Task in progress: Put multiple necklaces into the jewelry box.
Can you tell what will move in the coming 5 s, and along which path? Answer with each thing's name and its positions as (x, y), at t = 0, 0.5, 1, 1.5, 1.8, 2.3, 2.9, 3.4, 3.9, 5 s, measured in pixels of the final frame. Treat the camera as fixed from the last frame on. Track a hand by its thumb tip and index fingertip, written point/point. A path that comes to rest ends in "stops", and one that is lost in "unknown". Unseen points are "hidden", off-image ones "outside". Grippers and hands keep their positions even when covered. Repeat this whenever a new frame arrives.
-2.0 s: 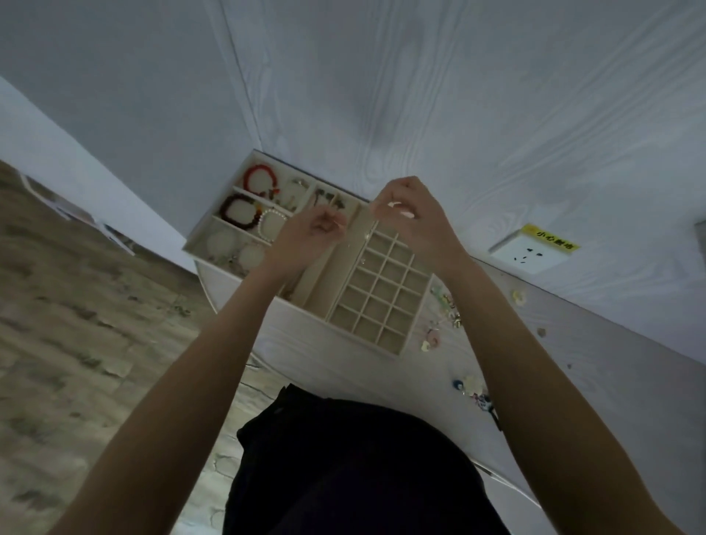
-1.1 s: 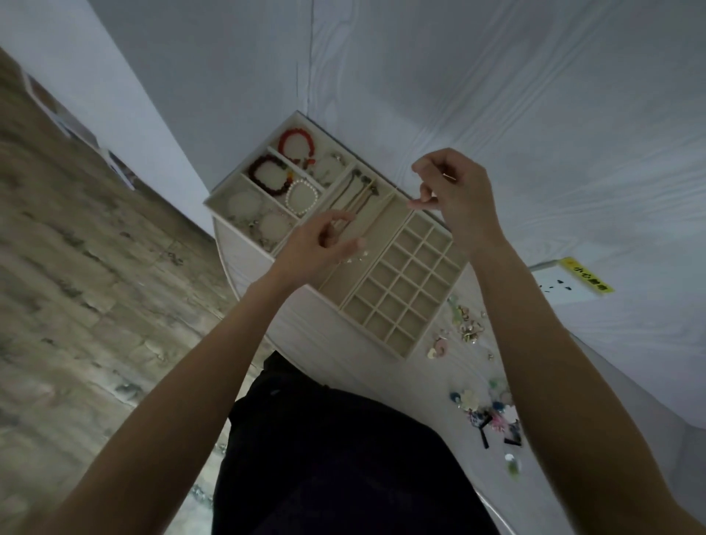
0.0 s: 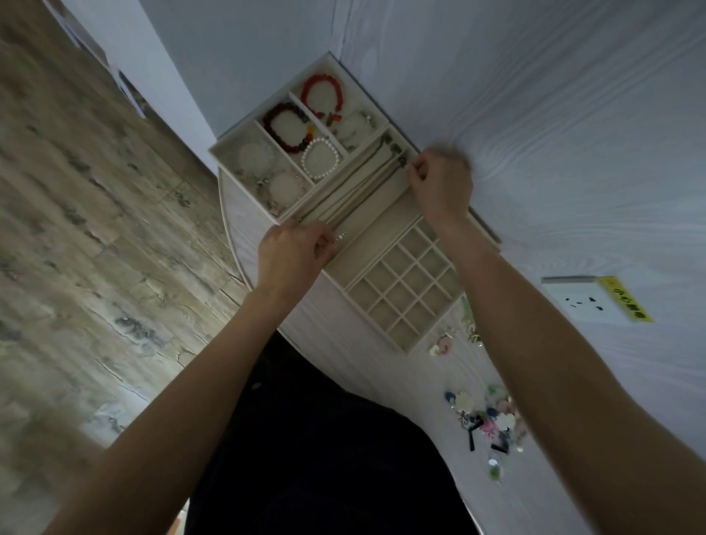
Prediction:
left hand: (335, 243)/(328, 239) (318, 246)/(320, 242) (320, 255)/(320, 254) (318, 257)/(318, 257) (314, 263)/(310, 263) (313, 257)/(331, 245) (306, 262)/(324, 252) (316, 258)/(333, 245) (448, 342)/(462, 325) (446, 340)/(451, 335)
right hand: (413, 164)/(414, 171) (418, 173)/(408, 174) (414, 172)/(414, 167) (416, 192)/(412, 184) (417, 193)/(415, 184) (417, 189)/(412, 180) (422, 188)/(419, 196) (429, 182)/(417, 163) (486, 388)/(487, 367) (482, 368)/(483, 360)

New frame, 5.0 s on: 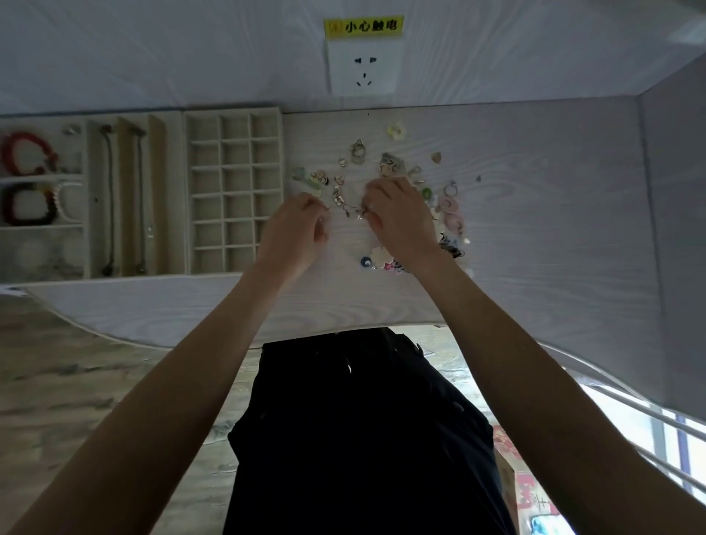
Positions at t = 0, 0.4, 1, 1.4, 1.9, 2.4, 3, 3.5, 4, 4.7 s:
thin silver chain necklace: (390, 164) (385, 164) (387, 156) (377, 181) (367, 184) (376, 164) (262, 168) (160, 207) (168, 200) (180, 200)
left hand: (319, 225)/(323, 217) (324, 219)/(325, 211) (363, 175)/(365, 140) (361, 174)/(367, 160) (327, 176)/(330, 172) (375, 184)/(382, 153) (174, 188)/(176, 184) (129, 284)/(123, 281) (157, 263)/(162, 261) (174, 266)/(174, 272)
right hand: (373, 214)/(369, 207) (401, 157)/(400, 153) (393, 136)/(393, 135) (376, 165)/(376, 161) (412, 176)/(400, 169) (390, 155)/(374, 138) (331, 107)/(321, 94) (171, 118)/(164, 118) (159, 110)/(163, 120) (194, 129)/(183, 131)

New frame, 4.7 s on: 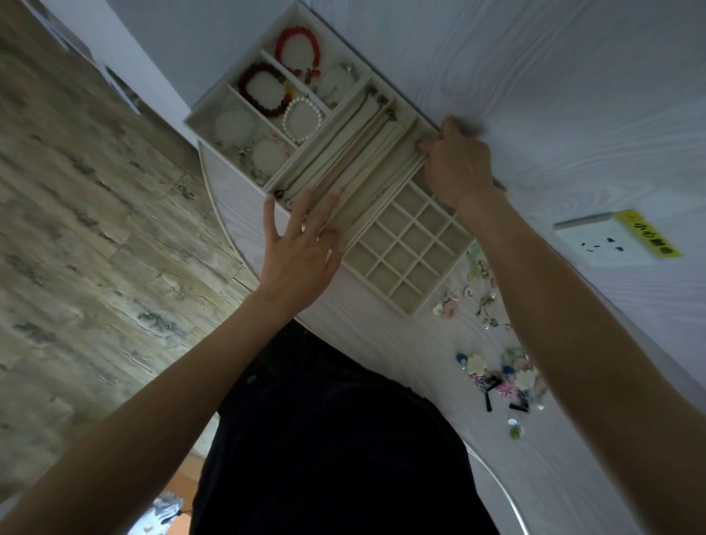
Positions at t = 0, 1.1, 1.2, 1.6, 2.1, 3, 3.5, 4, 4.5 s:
left hand: (337, 242)/(326, 241) (339, 242)/(331, 249) (337, 242)/(328, 248) (336, 243)/(327, 249) (334, 245)/(333, 243) (495, 360)/(513, 340) (492, 358)/(506, 340) (468, 370)/(477, 363) (489, 363)/(488, 354)
right hand: (438, 155)/(422, 144) (439, 153)/(434, 153) (440, 151)/(436, 153) (439, 155)/(427, 146) (436, 149)/(429, 134) (504, 414)/(527, 402) (509, 403)/(534, 391) (495, 417)/(514, 407) (486, 403)/(496, 391)

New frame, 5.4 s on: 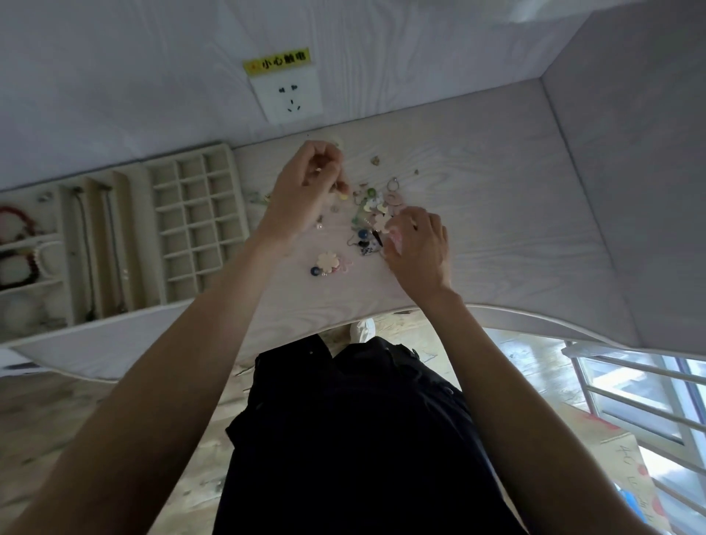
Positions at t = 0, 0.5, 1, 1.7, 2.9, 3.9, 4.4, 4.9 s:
fine chain necklace with small pendant: (350, 202) (305, 149) (187, 240) (148, 237) (155, 238) (157, 239) (156, 239) (148, 237)
left hand: (334, 170)/(343, 166) (292, 115)/(291, 93) (110, 268)/(109, 264) (128, 301)/(127, 304) (140, 304)/(147, 310) (146, 302)/(146, 314) (139, 306)/(142, 315) (128, 300)/(136, 304)
right hand: (391, 241)/(394, 229) (328, 194)/(321, 184) (240, 201)/(234, 199) (117, 165)/(117, 167) (131, 183)/(134, 183) (133, 180)/(152, 181) (130, 177)/(147, 177) (124, 174)/(126, 173)

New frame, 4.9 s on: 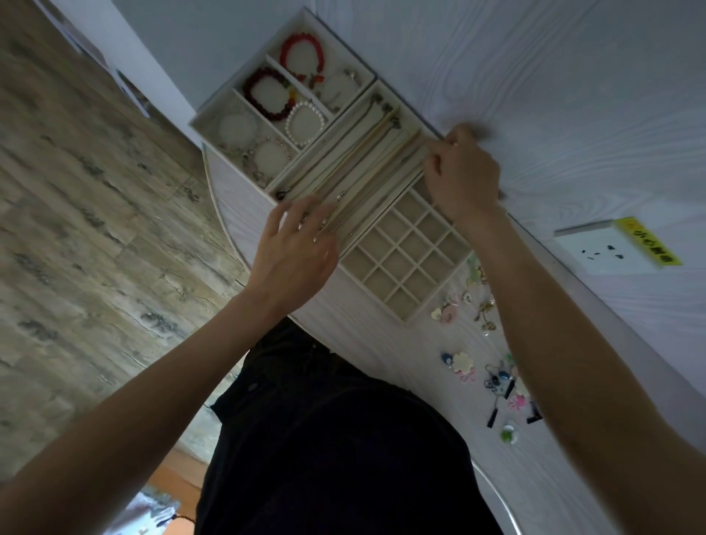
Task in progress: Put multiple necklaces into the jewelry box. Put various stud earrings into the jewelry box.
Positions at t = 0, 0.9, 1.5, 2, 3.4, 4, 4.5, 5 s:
white flower earring with blue bead: (459, 362) (457, 364) (460, 366) (426, 331) (357, 265) (361, 265) (360, 264) (356, 259)
left hand: (334, 239)/(329, 241) (449, 366)/(461, 347) (453, 362)/(451, 357) (422, 340)/(430, 307) (346, 253)/(349, 253) (358, 253)/(358, 250) (348, 257)/(347, 258) (433, 330)/(445, 321)
right hand: (436, 150)/(429, 140) (455, 374)/(474, 359) (452, 377)/(472, 352) (421, 332)/(429, 324) (387, 277)/(383, 270) (369, 275)/(367, 280) (380, 272)/(378, 268) (455, 357)/(455, 341)

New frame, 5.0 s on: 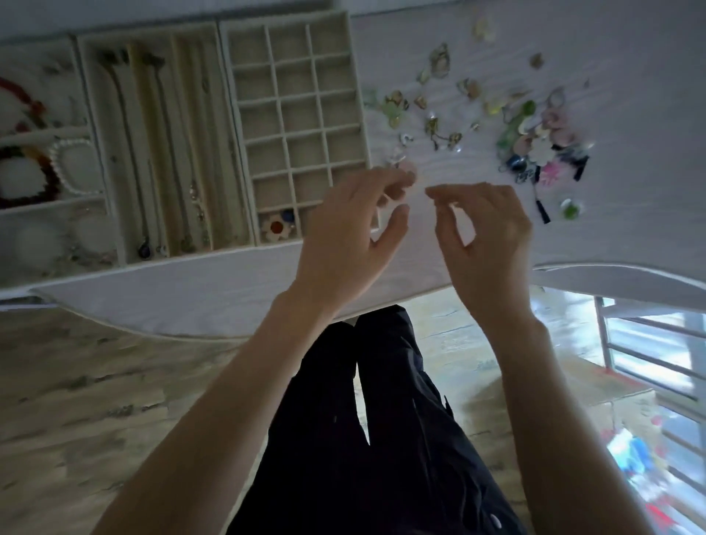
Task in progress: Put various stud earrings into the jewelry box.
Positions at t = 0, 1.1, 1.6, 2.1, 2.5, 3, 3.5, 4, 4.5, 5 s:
white flower earring with blue bead: (536, 153) (536, 153) (534, 149) (545, 139) (378, 194) (254, 215) (273, 212) (279, 223) stops
left hand: (401, 203)/(404, 181) (457, 175)/(459, 160) (514, 167)/(512, 147) (528, 146)/(521, 135) (401, 226)/(381, 184) (258, 210)/(242, 200) (277, 218)/(270, 203) (267, 233)/(257, 210) (266, 219)/(265, 209) (273, 220)/(270, 209)
right hand: (449, 201)/(434, 188) (530, 182)/(529, 157) (563, 166)/(564, 143) (565, 131)/(569, 131) (375, 187)/(373, 193) (273, 238)/(285, 211) (283, 224)/(285, 199) (318, 215)/(307, 205) (296, 225)/(296, 225) (297, 223)/(294, 224)

